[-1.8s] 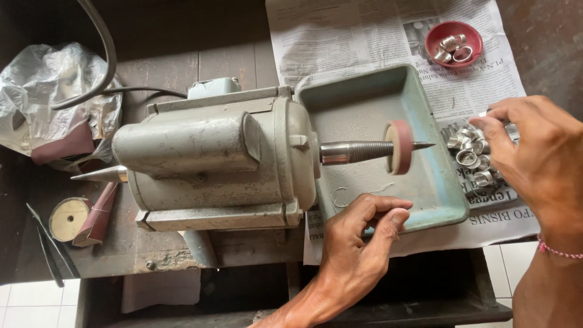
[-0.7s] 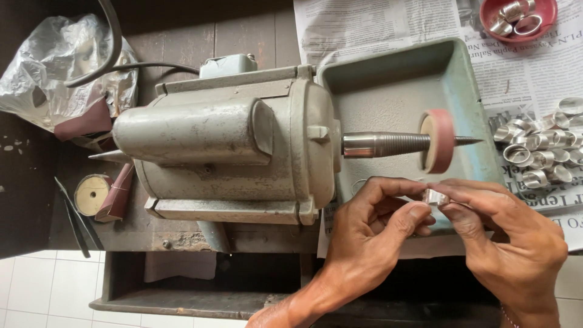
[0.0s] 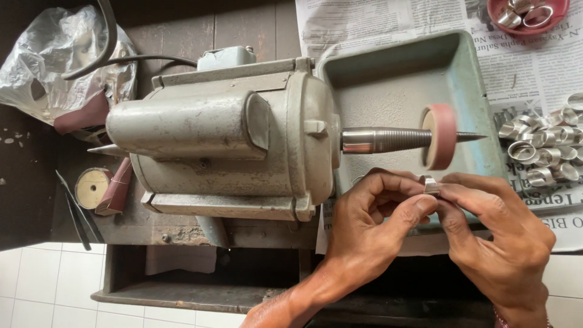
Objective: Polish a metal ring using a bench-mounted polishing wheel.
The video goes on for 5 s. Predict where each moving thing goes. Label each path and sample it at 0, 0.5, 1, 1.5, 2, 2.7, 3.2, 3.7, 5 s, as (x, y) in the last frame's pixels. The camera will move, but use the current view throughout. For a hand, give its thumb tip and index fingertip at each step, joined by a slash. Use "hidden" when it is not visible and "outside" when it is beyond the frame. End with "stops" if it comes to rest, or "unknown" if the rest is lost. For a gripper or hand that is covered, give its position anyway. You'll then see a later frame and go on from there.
silver metal ring: (430, 185) (431, 176) (429, 173) (426, 170) (427, 180) (425, 174) stops
left hand: (429, 202)/(421, 192) (431, 187)/(424, 182) (427, 179)/(424, 179) (427, 180)/(419, 180) (434, 194)/(425, 170) (432, 185)/(424, 169) (432, 181)/(424, 166) (431, 184)/(420, 165) (436, 186)/(424, 168)
right hand: (443, 194)/(441, 191) (446, 184)/(444, 178) (443, 179)/(441, 174) (447, 179)/(440, 175) (450, 187)/(440, 184) (446, 182)/(437, 176) stops

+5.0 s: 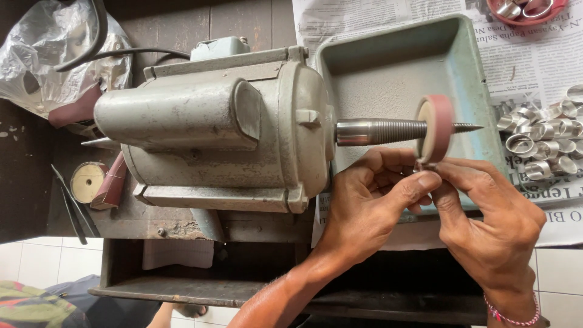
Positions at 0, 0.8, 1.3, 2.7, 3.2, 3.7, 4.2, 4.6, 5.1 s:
silver metal ring: (423, 167) (422, 165) (422, 179) (420, 166) (420, 166) (424, 174) (423, 169) stops
left hand: (431, 179)/(420, 160) (430, 170)/(427, 158) (427, 195)/(418, 170) (429, 174)/(418, 157) (428, 177)/(419, 159) (429, 188)/(421, 165) (427, 177)/(420, 161) (427, 172)/(420, 163) (425, 180)/(418, 161)
right hand: (442, 171)/(436, 168) (442, 169)/(433, 170) (433, 187)/(435, 177) (437, 171)/(429, 167) (435, 172)/(431, 170) (438, 177)/(430, 174) (434, 171)/(430, 170) (439, 171)/(431, 167) (428, 173)/(427, 170)

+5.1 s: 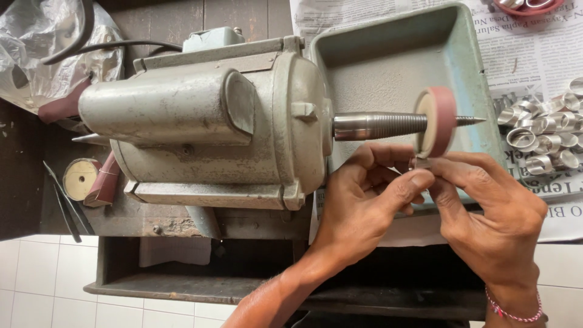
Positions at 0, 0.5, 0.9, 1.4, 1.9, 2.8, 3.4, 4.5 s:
left hand: (425, 175)/(417, 156) (427, 186)/(416, 163) (425, 178)/(417, 157) (426, 175)/(417, 157) (426, 169)/(416, 158) (430, 191)/(422, 160) (426, 183)/(417, 159) (422, 166)/(410, 156)
right hand: (427, 168)/(427, 165) (439, 174)/(431, 172) (433, 168)/(427, 169) (434, 166)/(428, 165) (440, 165)/(429, 164) (431, 179)/(430, 174) (436, 170)/(426, 166) (430, 161)/(425, 163)

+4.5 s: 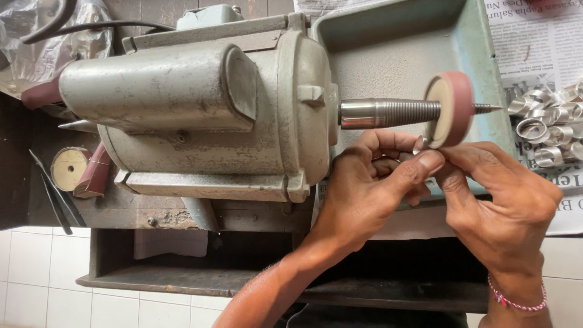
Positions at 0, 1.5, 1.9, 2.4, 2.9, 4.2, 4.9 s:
silver metal ring: (423, 146) (435, 164) (435, 157) (436, 158) (436, 159) (436, 154) (432, 152)
left hand: (435, 158)/(420, 147) (425, 161)/(435, 158) (424, 150)/(434, 157) (425, 148)/(435, 161) (424, 152)/(441, 146) (430, 166)/(436, 148) (431, 160)/(438, 151)
right hand: (441, 152)/(435, 155) (443, 168)/(449, 165) (442, 158)/(446, 160) (440, 158)/(447, 161) (446, 150)/(447, 159) (452, 160)/(446, 158) (452, 151)/(446, 154)

